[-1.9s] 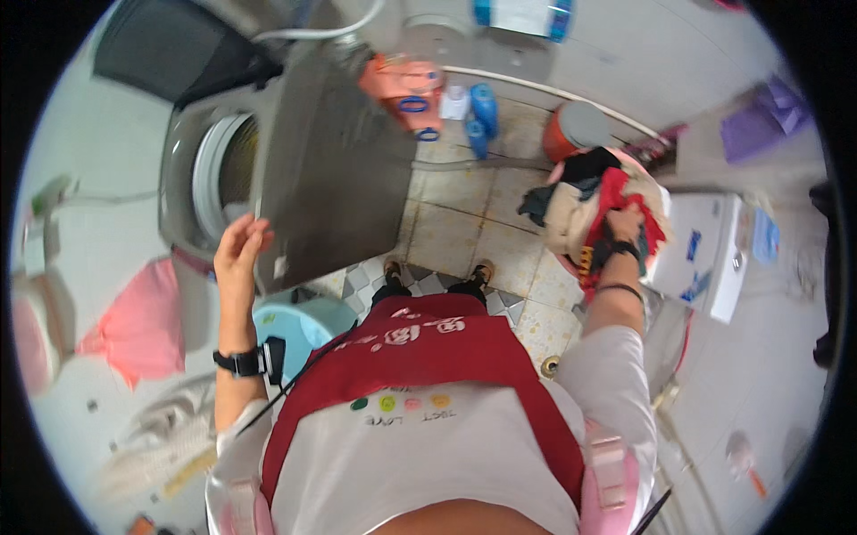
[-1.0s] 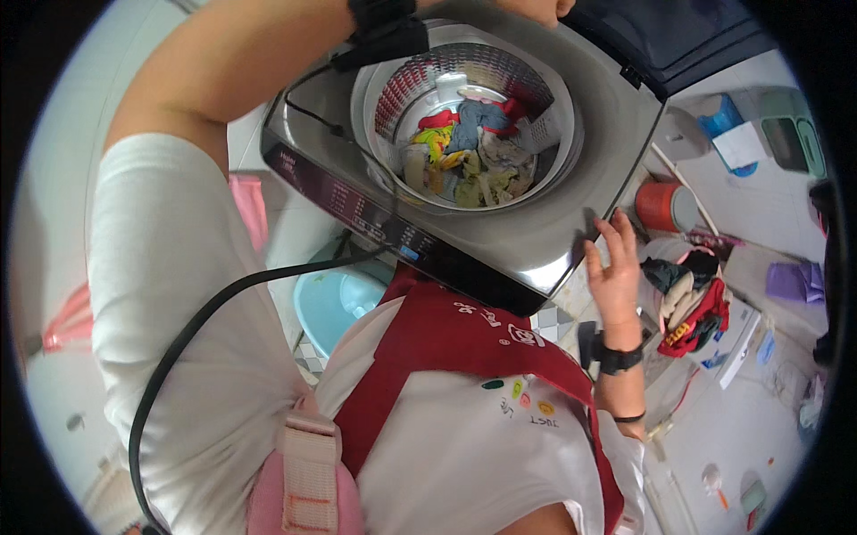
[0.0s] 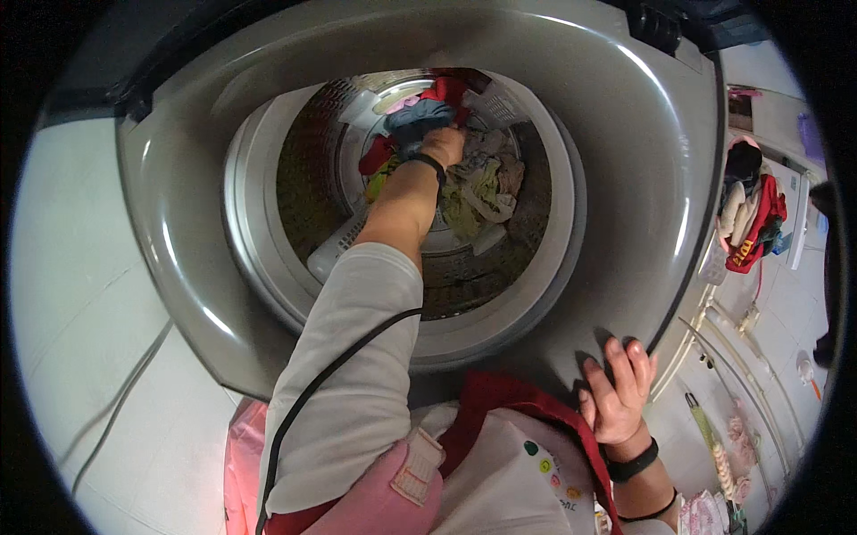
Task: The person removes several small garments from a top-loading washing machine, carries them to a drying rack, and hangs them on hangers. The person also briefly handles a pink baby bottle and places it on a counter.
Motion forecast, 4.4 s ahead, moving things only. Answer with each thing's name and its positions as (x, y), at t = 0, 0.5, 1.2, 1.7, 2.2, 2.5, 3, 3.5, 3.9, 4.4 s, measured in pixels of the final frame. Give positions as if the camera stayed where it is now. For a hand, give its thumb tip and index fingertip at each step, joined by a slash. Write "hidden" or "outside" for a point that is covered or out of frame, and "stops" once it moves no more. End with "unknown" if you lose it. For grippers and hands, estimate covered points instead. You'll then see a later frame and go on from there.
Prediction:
white fluffy towel with blue pattern: (479, 147) (472, 225) (495, 239) hidden (686, 524) (698, 497) (699, 512) (700, 487) (696, 503) outside
left hand: (452, 154)/(460, 132) (480, 231)/(473, 226) (493, 325)/(500, 237) unknown
right hand: (586, 391)/(587, 368) (585, 389)/(584, 373) (593, 403)/(600, 385) outside/(673, 523) outside/(680, 531) (690, 517)/(696, 513) outside/(712, 527) (692, 515)/(704, 495) (686, 527)/(694, 517) outside

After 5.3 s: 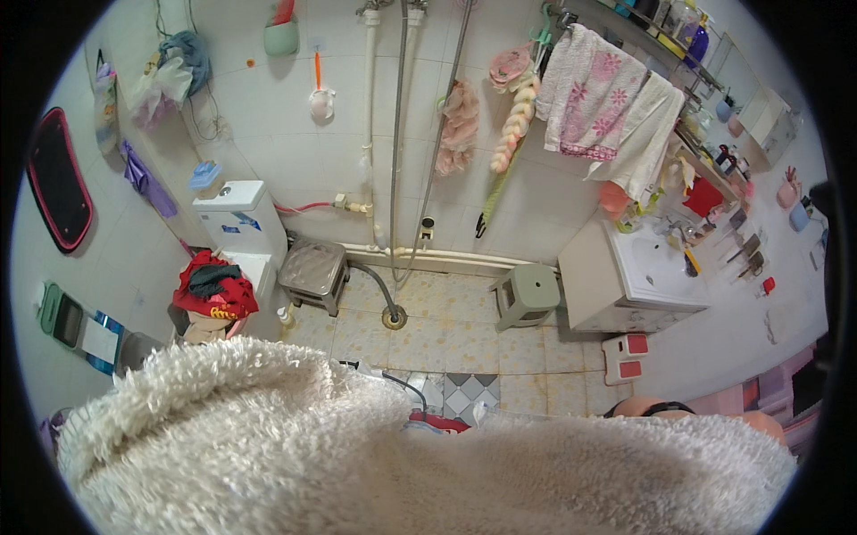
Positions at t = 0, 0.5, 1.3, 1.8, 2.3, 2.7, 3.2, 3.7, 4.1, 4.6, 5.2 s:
white fluffy towel with blue pattern: (402, 461) (385, 302) (286, 415) (225, 449) (195, 408) (154, 285) (192, 320) stops
left hand: (214, 430)/(263, 373) (182, 304)/(229, 268) (251, 517)/(244, 497) (174, 514)/(157, 495) (163, 485)/(152, 472) outside unknown
right hand: (612, 397)/(637, 357) (563, 260)/(563, 218) (242, 455)/(224, 434) (206, 501)/(183, 476) (147, 433)/(140, 427) (132, 310)/(131, 305) (159, 458)/(160, 459) outside outside outside outside

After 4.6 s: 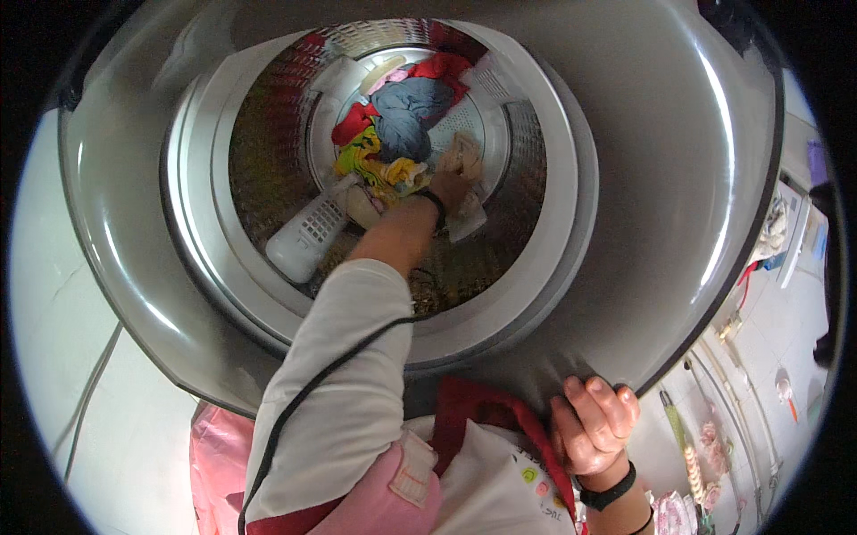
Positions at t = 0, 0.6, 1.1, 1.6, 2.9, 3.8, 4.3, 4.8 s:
bunch of beige, blue, yellow and red clothes: (402, 123) (411, 124) (430, 167) (444, 163) outside (825, 267) (781, 225) (774, 224)
left hand: (457, 196)/(458, 185) (445, 148)/(426, 126) (429, 178)/(416, 166) (430, 177)/(398, 155) unknown
right hand: (563, 414)/(557, 408) (564, 418)/(556, 413) (569, 423)/(559, 415) (565, 420)/(560, 409) (655, 443)/(669, 443) (686, 361)/(691, 355) (663, 358)/(666, 353) (676, 344)/(680, 338)

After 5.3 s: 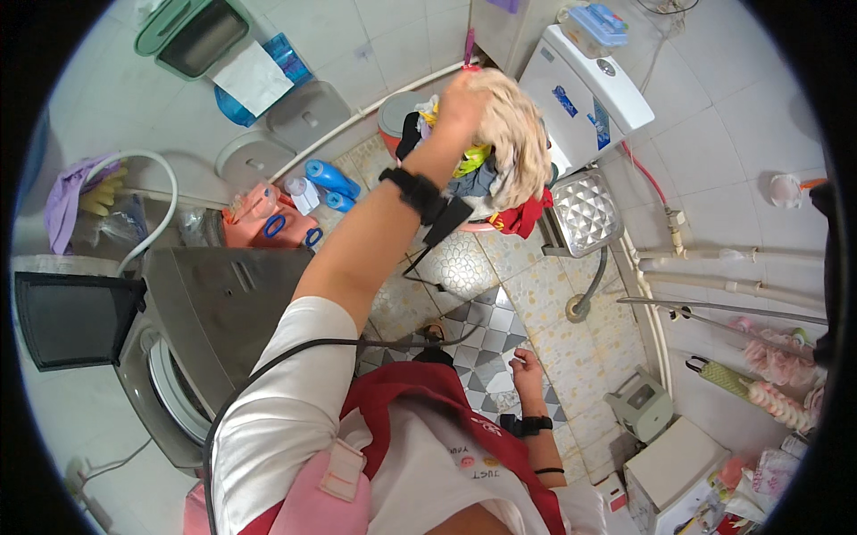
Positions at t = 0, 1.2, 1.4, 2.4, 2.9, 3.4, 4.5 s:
bunch of beige, blue, yellow and red clothes: (495, 134) (495, 158) stops
light green garment bunched with pink baby shoes: (228, 374) (228, 374) (228, 374) (298, 346) (277, 351) (271, 346) (229, 350)
left hand: (487, 97)/(481, 85) (159, 383)/(157, 379) (178, 374)/(175, 375) (297, 373)/(302, 365) (251, 355)/(247, 352) (241, 342)/(241, 337) (203, 363)/(207, 346)
right hand: (511, 362)/(515, 353) (217, 435)/(210, 429) (211, 456)/(199, 446) (221, 447)/(221, 441) (223, 450)/(225, 444) (235, 452)/(233, 449) (217, 445)/(206, 437)

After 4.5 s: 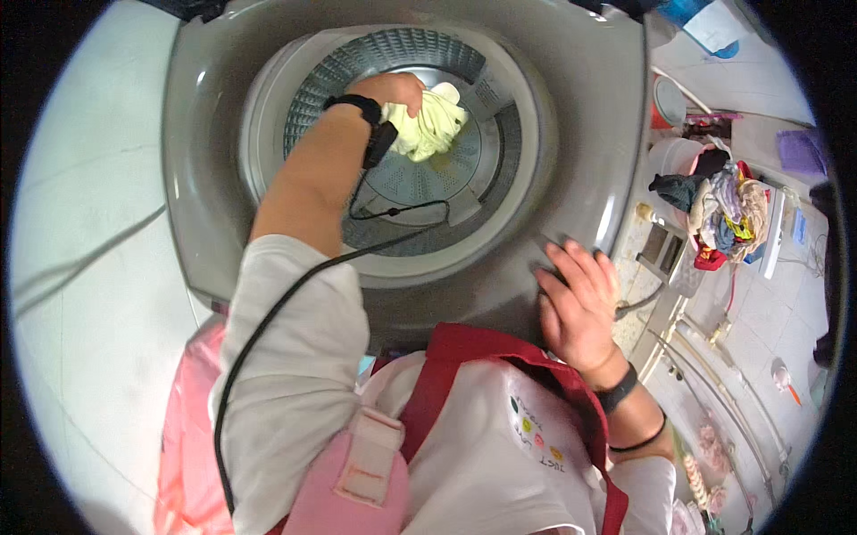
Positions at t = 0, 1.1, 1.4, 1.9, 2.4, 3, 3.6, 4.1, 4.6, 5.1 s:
light green garment bunched with pink baby shoes: (426, 123) (812, 230) (756, 213) (745, 205) stops
pink laundry basin with clothes: (720, 210) (720, 210) (720, 210) (720, 210) (717, 193) (725, 312) (586, 484) (506, 517) outside outside
right hand: (552, 299)/(545, 275) (705, 348)/(708, 342) (723, 312)/(726, 307) (748, 260)/(743, 261) (732, 234)/(721, 239) (707, 361)/(697, 364) (540, 494)/(536, 491) (475, 525)/(474, 523) outside outside

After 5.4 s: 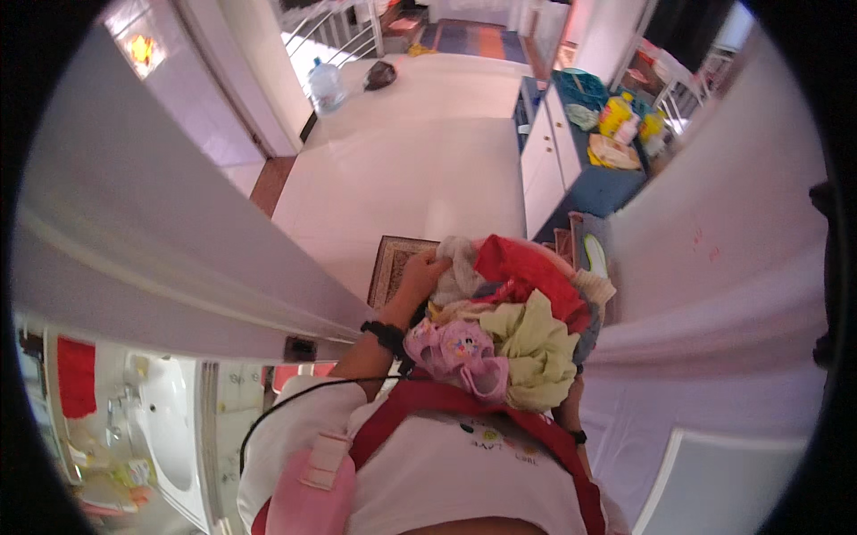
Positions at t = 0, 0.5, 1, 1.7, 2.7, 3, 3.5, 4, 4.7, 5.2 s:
pink laundry basin with clothes: (512, 318) (454, 160) (344, 94) (235, 101) (134, 159) (108, 194) (85, 244) (75, 292) (77, 318) (86, 322)
left hand: (446, 263)/(445, 258) (384, 139)/(382, 144) (289, 99)/(288, 101) (207, 120)/(201, 128) (120, 176)/(119, 181) (98, 214)/(100, 218) (78, 261)/(81, 263) (69, 305)/(72, 308) (72, 338)/(75, 340) (83, 342)/(86, 344)
right hand: (566, 366)/(563, 358) (518, 156)/(510, 156) (387, 76)/(384, 78) (257, 74)/(256, 78) (145, 137)/(144, 139) (114, 173)/(113, 175) (87, 225)/(87, 228) (74, 277)/(75, 279) (74, 305)/(75, 308) (85, 311)/(86, 313)

